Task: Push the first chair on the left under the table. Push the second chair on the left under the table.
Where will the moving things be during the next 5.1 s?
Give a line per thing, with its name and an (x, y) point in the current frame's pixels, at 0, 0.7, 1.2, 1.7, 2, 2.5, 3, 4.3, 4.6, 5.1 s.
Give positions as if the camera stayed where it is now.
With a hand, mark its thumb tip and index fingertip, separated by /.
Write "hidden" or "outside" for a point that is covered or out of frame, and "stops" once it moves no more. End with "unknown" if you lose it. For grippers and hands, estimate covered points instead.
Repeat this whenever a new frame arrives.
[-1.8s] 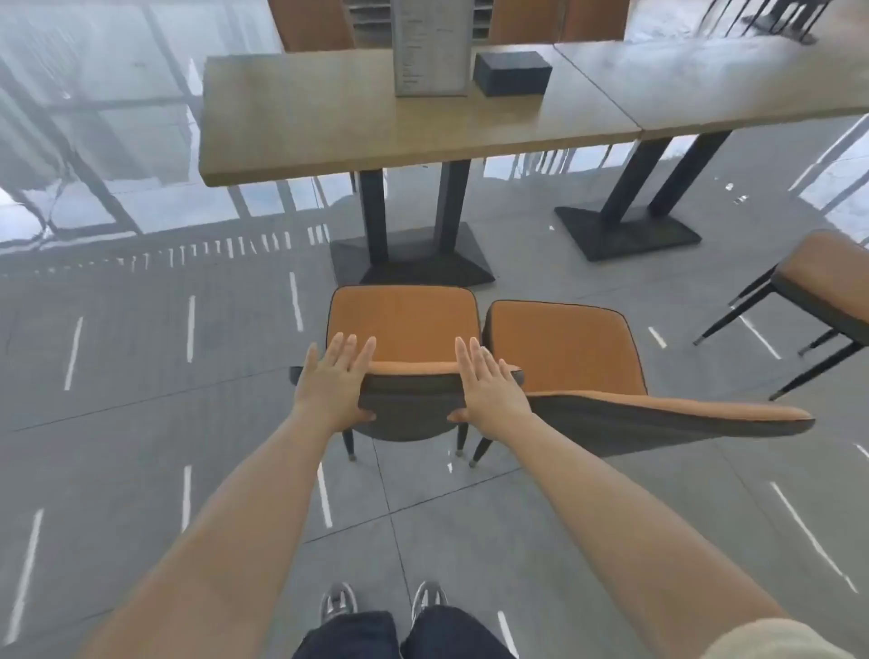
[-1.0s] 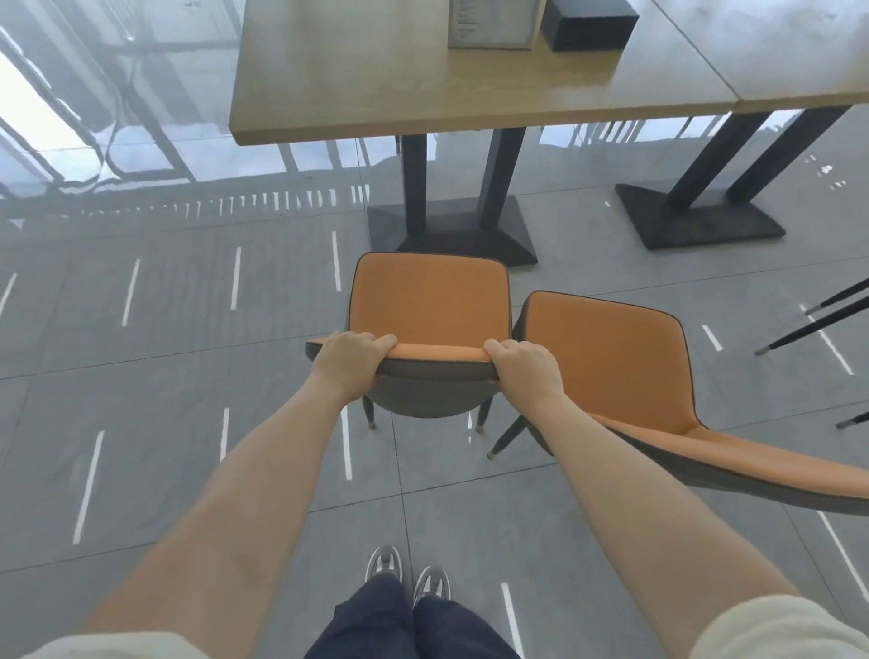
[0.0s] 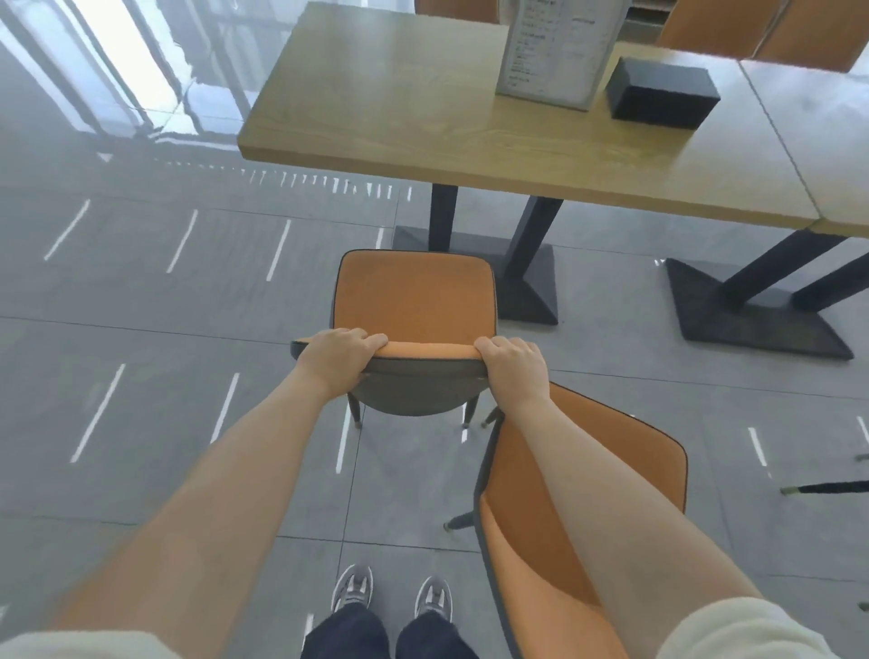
orange chair with grey back: (414, 337) (409, 302) (403, 298) (406, 302) (396, 305) stops
orange chair with grey back: (570, 523) (570, 523) (570, 523) (570, 523) (570, 523) (570, 523) (570, 523) (637, 451) (633, 393) (643, 328)
left hand: (366, 364)/(379, 339) (356, 304)/(372, 289) (331, 288)/(349, 277) (362, 322)/(367, 273) (446, 355)/(447, 288) (665, 596)/(643, 484) outside (660, 533)/(679, 526) (670, 430)/(675, 421) (680, 335)/(684, 325)
right hand: (492, 351)/(480, 347) (474, 303)/(468, 305) (447, 300)/(439, 296) (457, 319)/(472, 272) (489, 359)/(532, 303) (684, 596)/(773, 541) outside (861, 605)/(868, 595) (831, 495)/(836, 478) (814, 377)/(814, 366)

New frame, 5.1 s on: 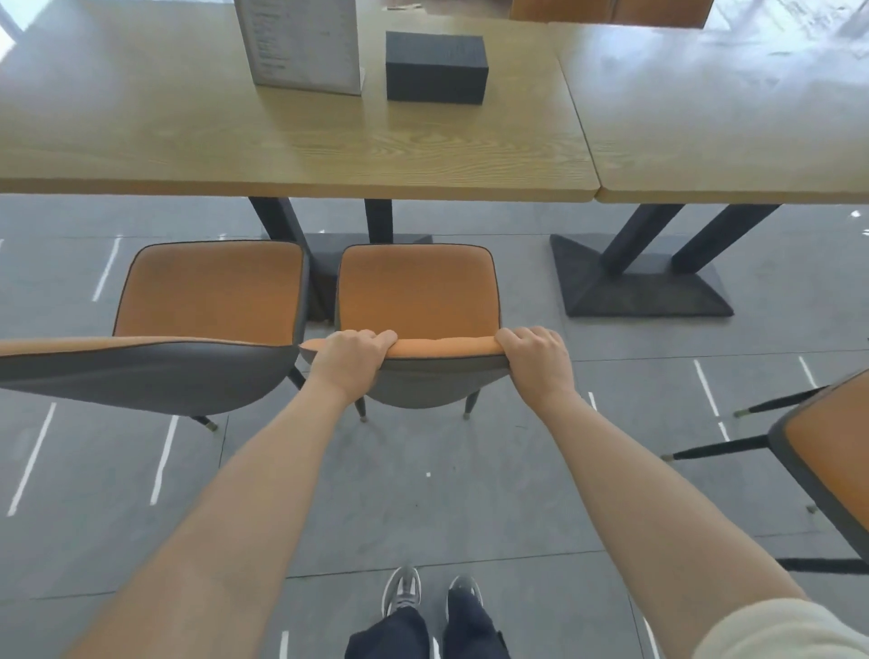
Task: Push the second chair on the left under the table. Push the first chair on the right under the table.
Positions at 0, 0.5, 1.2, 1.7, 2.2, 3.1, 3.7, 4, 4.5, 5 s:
orange chair with grey back: (417, 330) (422, 317) (417, 317) (415, 304) stops
orange chair with grey back: (828, 455) (828, 455) (828, 455) (828, 455) (828, 455) (828, 455) (828, 455) (828, 455) outside outside
left hand: (369, 349)/(386, 335) (385, 336)/(402, 326) (397, 345)/(398, 305) (465, 352)/(464, 293) (746, 482)/(739, 397) outside outside outside outside outside
right hand: (526, 376)/(514, 366) (548, 348)/(534, 331) (523, 330)/(511, 292) (523, 358)/(580, 317) (763, 481)/(852, 464) outside outside outside outside outside

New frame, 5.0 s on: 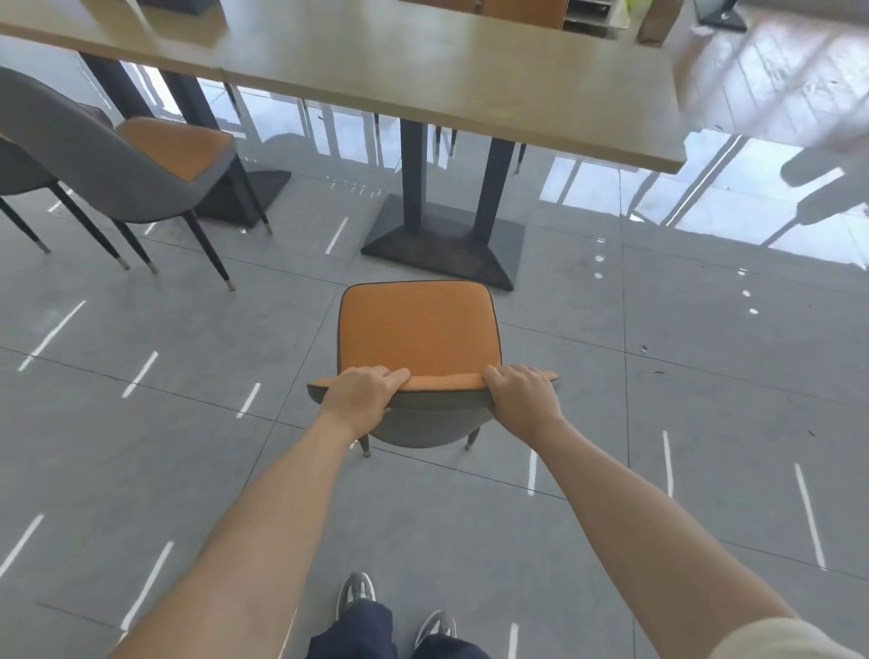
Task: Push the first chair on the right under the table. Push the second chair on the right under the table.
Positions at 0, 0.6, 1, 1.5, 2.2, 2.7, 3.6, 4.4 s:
orange chair with grey back: (421, 364) (416, 294) (422, 262) (428, 241) (429, 246) (420, 237) stops
left hand: (388, 397)/(402, 368) (357, 257)/(374, 244) (352, 211)/(368, 201) (355, 173)/(374, 165) (383, 174)/(389, 141) (404, 142)/(409, 105) (620, 112)/(617, 78) (723, 51)/(715, 27)
right hand: (515, 426)/(503, 407) (451, 298)/(443, 276) (445, 240)/(437, 221) (451, 198)/(443, 180) (426, 185)/(446, 164) (440, 156)/(478, 126) (667, 119)/(707, 94) (760, 48)/(786, 27)

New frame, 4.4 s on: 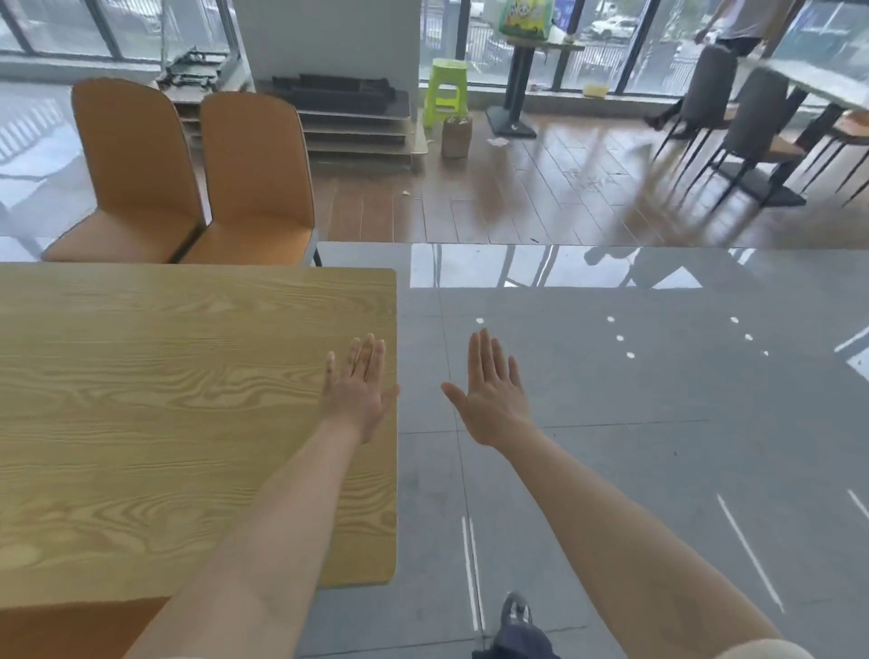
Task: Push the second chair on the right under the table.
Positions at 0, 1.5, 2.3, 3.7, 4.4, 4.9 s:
orange chair with grey back: (255, 183) (255, 183) (255, 183) (254, 188) (240, 227) (231, 240)
left hand: (396, 378)/(376, 335) (319, 106)/(295, 93) (217, 77)/(191, 69) (275, 126)/(264, 128) (253, 152)/(244, 156) (249, 162)/(236, 162)
right hand: (445, 379)/(477, 332) (347, 91)/(342, 69) (224, 62)/(206, 42) (217, 114)/(224, 115) (195, 143)/(202, 140) (184, 152)/(191, 152)

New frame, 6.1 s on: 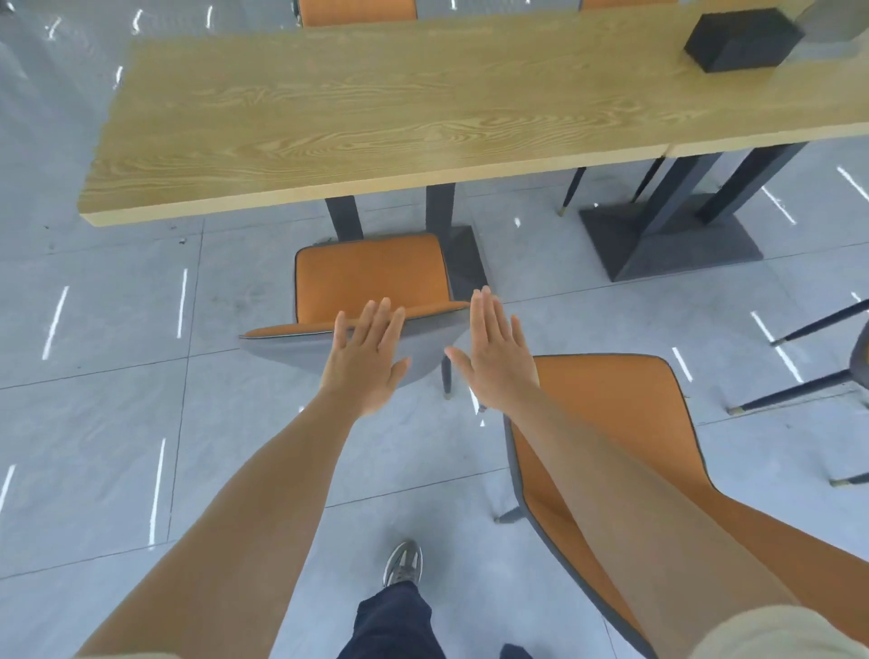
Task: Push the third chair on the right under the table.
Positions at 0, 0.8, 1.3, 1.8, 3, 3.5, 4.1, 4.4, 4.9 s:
orange chair with grey back: (645, 482) (645, 482) (633, 484) (630, 438) (593, 287) stops
left hand: (406, 351)/(396, 301) outside/(848, 593) (764, 658)/(764, 601) (732, 550)/(746, 504) (666, 324)/(681, 300) (649, 324)/(666, 293) (653, 312)/(674, 286) (663, 307)/(684, 283) (677, 289)/(676, 255)
right hand: (449, 343)/(477, 289) outside outside outside (781, 292)/(761, 274) (767, 297)/(750, 274) (765, 259)/(753, 262) (776, 277)/(759, 259) (756, 291)/(747, 267)

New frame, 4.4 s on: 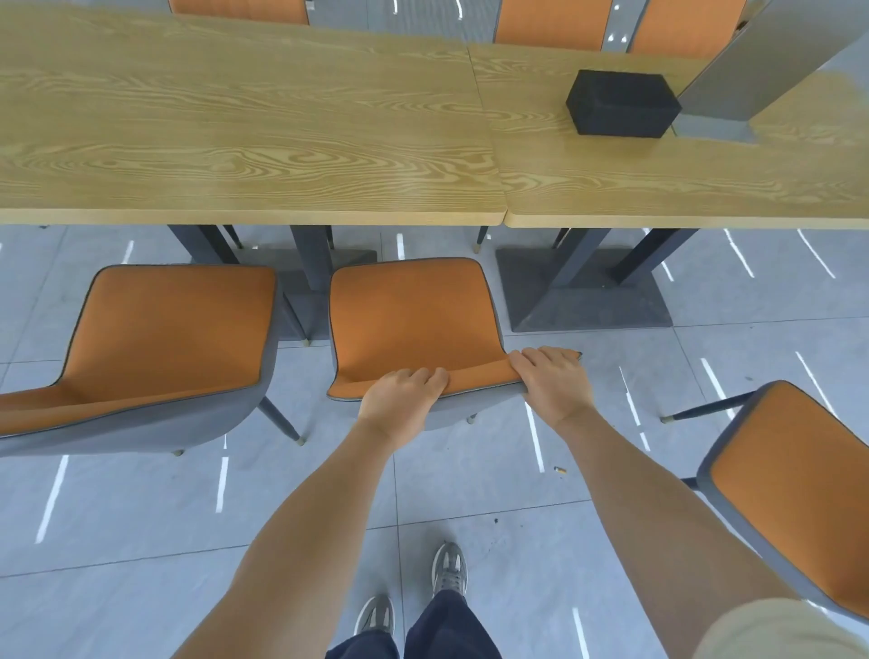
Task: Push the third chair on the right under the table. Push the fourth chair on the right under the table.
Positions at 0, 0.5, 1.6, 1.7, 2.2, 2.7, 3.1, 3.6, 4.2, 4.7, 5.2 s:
orange chair with grey back: (418, 347) (413, 357) (506, 381) stops
orange chair with grey back: (794, 482) (794, 482) (794, 482) (794, 482) (794, 482) (794, 482) (794, 482) (794, 482) (769, 481) (729, 432) (694, 384)
left hand: (389, 436)/(423, 406) (408, 415)/(420, 369) (835, 580)/(830, 498) outside outside outside outside outside outside outside outside
right hand: (544, 407)/(525, 384) (512, 425)/(502, 395) outside outside outside outside outside outside outside outside outside

